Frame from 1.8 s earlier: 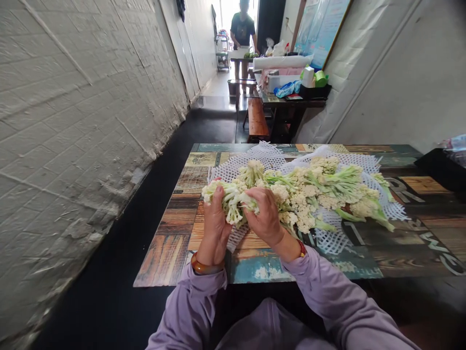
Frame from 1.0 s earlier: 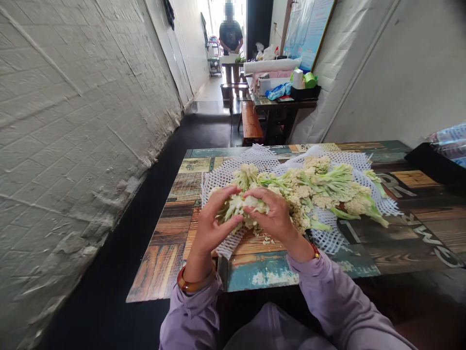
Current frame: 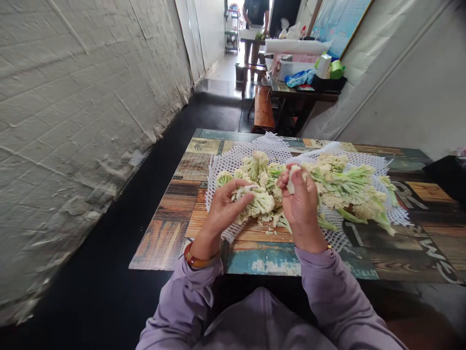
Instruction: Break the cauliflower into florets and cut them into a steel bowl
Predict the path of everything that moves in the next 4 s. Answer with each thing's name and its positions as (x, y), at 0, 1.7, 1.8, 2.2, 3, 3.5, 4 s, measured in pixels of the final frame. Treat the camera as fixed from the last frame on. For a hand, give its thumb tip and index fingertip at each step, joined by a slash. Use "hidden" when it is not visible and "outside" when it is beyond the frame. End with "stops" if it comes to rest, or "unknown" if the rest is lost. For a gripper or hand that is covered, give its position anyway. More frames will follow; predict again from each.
cauliflower floret with long green stem: (372, 208) (380, 209) (375, 208) (424, 219) (308, 244) (289, 229) (277, 212)
pale branched cauliflower piece: (256, 200) (280, 210) (280, 210) (280, 210) hidden hidden hidden
right hand: (293, 173)/(284, 168) (394, 225)/(394, 215) (387, 226)/(388, 219) (413, 237)/(409, 231) (335, 252)/(317, 236) (306, 235)/(296, 220) (295, 219)/(287, 207)

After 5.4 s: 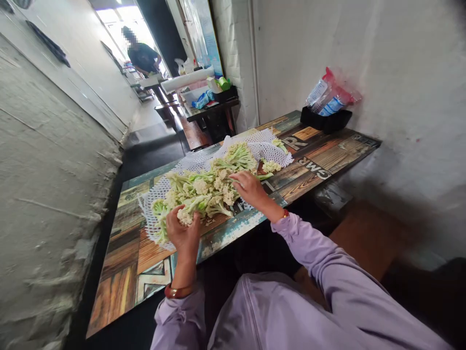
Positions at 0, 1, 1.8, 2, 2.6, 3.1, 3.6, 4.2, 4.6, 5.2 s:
large fan-shaped cauliflower floret: (240, 158) (240, 165) (266, 185) (266, 185) (266, 185) (266, 185) (269, 186) (257, 165) (265, 162) hidden
cauliflower floret with long green stem: (189, 213) (172, 228) stops
left hand: (196, 211)/(186, 207) (211, 189)/(205, 180) (229, 188)/(222, 182) (225, 189)/(226, 191) (227, 193)/(232, 194) (226, 198)/(230, 189) (224, 209)/(222, 191) (219, 234)/(216, 221) (221, 239)/(217, 226) (224, 250)/(215, 237)
right hand: (234, 183)/(228, 178) (246, 158)/(247, 167) (231, 188)/(230, 190) (230, 188)/(230, 189) (240, 170)/(239, 176) (230, 177)/(229, 173) (271, 199)/(275, 179) (261, 160)/(260, 160) (282, 155)/(282, 148) (248, 170)/(246, 169)

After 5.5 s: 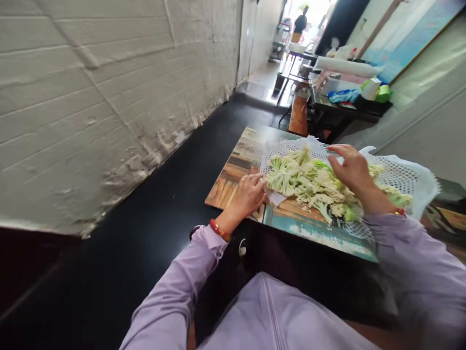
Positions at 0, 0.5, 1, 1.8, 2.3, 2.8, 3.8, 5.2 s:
left hand: (265, 194)/(270, 183) (248, 170)/(248, 158) (207, 142)/(212, 146) (130, 30)/(144, 53) (199, 1)/(201, 17) (227, 7)/(221, 10) (275, 12)/(279, 22) (279, 1)/(285, 12)
right hand: (329, 157)/(327, 150) (240, 150)/(239, 140) (226, 146)/(233, 139) (208, 142)/(227, 139) (249, 30)/(246, 44) (240, 5)/(238, 15) (269, 36)/(271, 43) outside/(298, 1)

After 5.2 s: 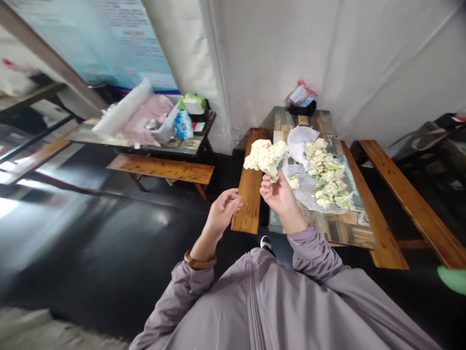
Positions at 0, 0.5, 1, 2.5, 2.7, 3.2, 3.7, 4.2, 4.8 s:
large fan-shaped cauliflower floret: (267, 158) outside outside outside outside outside outside outside outside
left hand: (240, 201)/(238, 191) outside outside outside outside outside outside outside outside
right hand: (276, 169)/(269, 177) outside/(29, 294) outside outside outside outside outside outside outside

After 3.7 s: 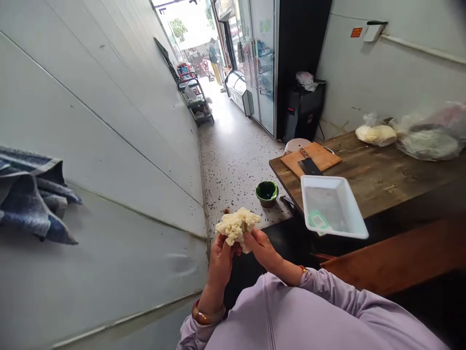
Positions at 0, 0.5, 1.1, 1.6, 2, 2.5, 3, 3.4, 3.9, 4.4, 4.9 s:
large fan-shaped cauliflower floret: (238, 226) (199, 154) (205, 113) (197, 98) (201, 87) (198, 79) (202, 75) (203, 75) (202, 73) (202, 69) (203, 67)
left hand: (230, 235)/(233, 234) (195, 154)/(199, 160) (203, 113)/(203, 118) (197, 97)/(197, 100) (199, 86)/(200, 88) (197, 78)/(198, 81) (200, 74)/(201, 78) (202, 73)/(203, 76) (201, 72)/(202, 74) (201, 69)/(202, 70) (203, 67)/(202, 68)
right hand: (243, 233)/(238, 237) (202, 157)/(202, 161) (205, 112)/(204, 119) unknown

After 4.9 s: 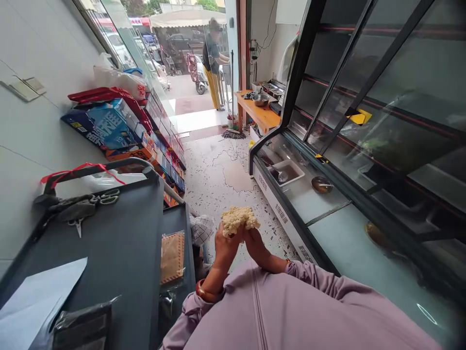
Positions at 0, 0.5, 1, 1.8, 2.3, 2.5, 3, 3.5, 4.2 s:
large fan-shaped cauliflower floret: (240, 221) (230, 160) (217, 125) (212, 104) (208, 99) (211, 96) (220, 95) (225, 102) (240, 125)
left hand: (242, 227)/(236, 225) (229, 161)/(227, 162) (217, 125)/(215, 127) (209, 102)/(210, 105) (205, 96)/(208, 99) (208, 92)/(211, 96) (217, 91)/(219, 94) (223, 99)/(225, 101) (237, 124)/(239, 125)
right hand: (244, 227)/(242, 237) (229, 161)/(227, 164) unknown

